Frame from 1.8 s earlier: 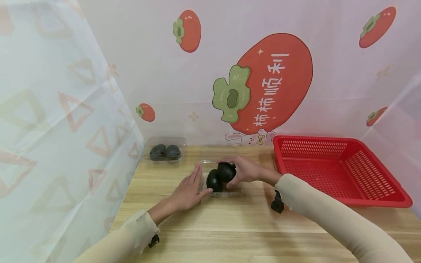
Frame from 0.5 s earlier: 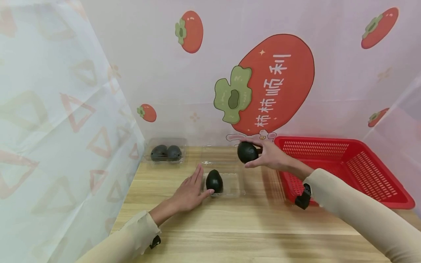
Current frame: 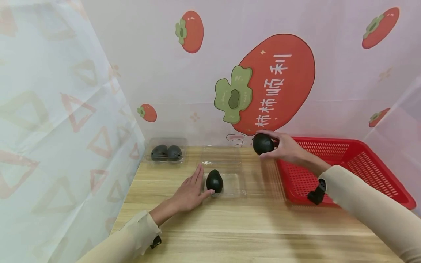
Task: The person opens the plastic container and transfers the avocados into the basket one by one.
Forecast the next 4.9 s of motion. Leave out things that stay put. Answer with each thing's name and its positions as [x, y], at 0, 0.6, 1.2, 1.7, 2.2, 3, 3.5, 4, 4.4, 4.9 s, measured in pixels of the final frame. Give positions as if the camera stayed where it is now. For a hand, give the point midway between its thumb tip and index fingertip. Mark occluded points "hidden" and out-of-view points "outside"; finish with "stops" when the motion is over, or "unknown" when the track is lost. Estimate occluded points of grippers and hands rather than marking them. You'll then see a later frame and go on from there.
dark green avocado: [263, 144] [281, 136] [294, 140] [299, 146] [299, 150] [297, 158] [296, 162] [296, 164] stops
right hand: [259, 145] [277, 136] [290, 140] [295, 147] [295, 152] [293, 161] [291, 166] [290, 168] [291, 167] [291, 163]

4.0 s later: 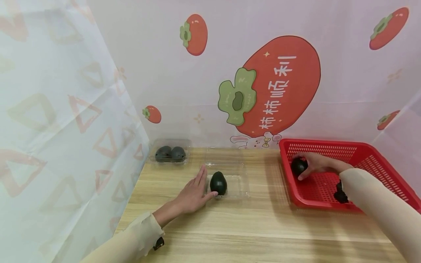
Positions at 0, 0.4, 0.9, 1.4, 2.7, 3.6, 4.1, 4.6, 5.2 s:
right hand: [295, 170] [295, 170] [296, 165] [299, 162] [282, 155] [260, 162] [249, 167] [240, 174] [232, 177]

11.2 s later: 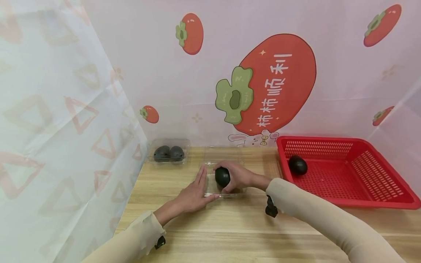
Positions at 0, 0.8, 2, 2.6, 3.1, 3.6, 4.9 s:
dark green avocado: [223, 177] [225, 174] [233, 170] [241, 170] [251, 167] [261, 160] [286, 147]
right hand: [218, 182] [218, 178] [226, 173] [233, 173] [243, 169] [253, 162] [277, 148]

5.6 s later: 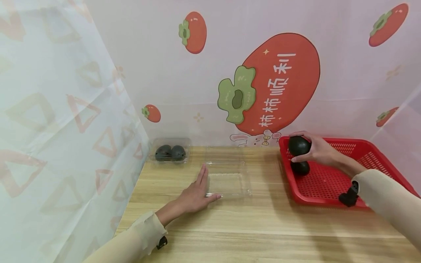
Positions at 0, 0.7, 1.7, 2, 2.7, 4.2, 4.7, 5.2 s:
dark green avocado: [299, 146] [310, 148] [319, 152] [319, 155] [318, 160] [312, 164] [312, 165] [314, 169]
right hand: [292, 147] [303, 151] [313, 158] [313, 161] [313, 165] [308, 169] [307, 168] [304, 164]

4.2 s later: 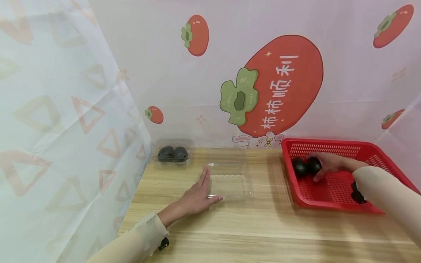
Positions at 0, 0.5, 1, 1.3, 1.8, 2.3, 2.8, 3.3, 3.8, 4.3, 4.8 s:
right hand: [311, 171] [310, 171] [307, 166] [312, 161] [313, 153] [311, 149] [304, 151] [299, 152] [291, 154] [280, 159] [269, 166]

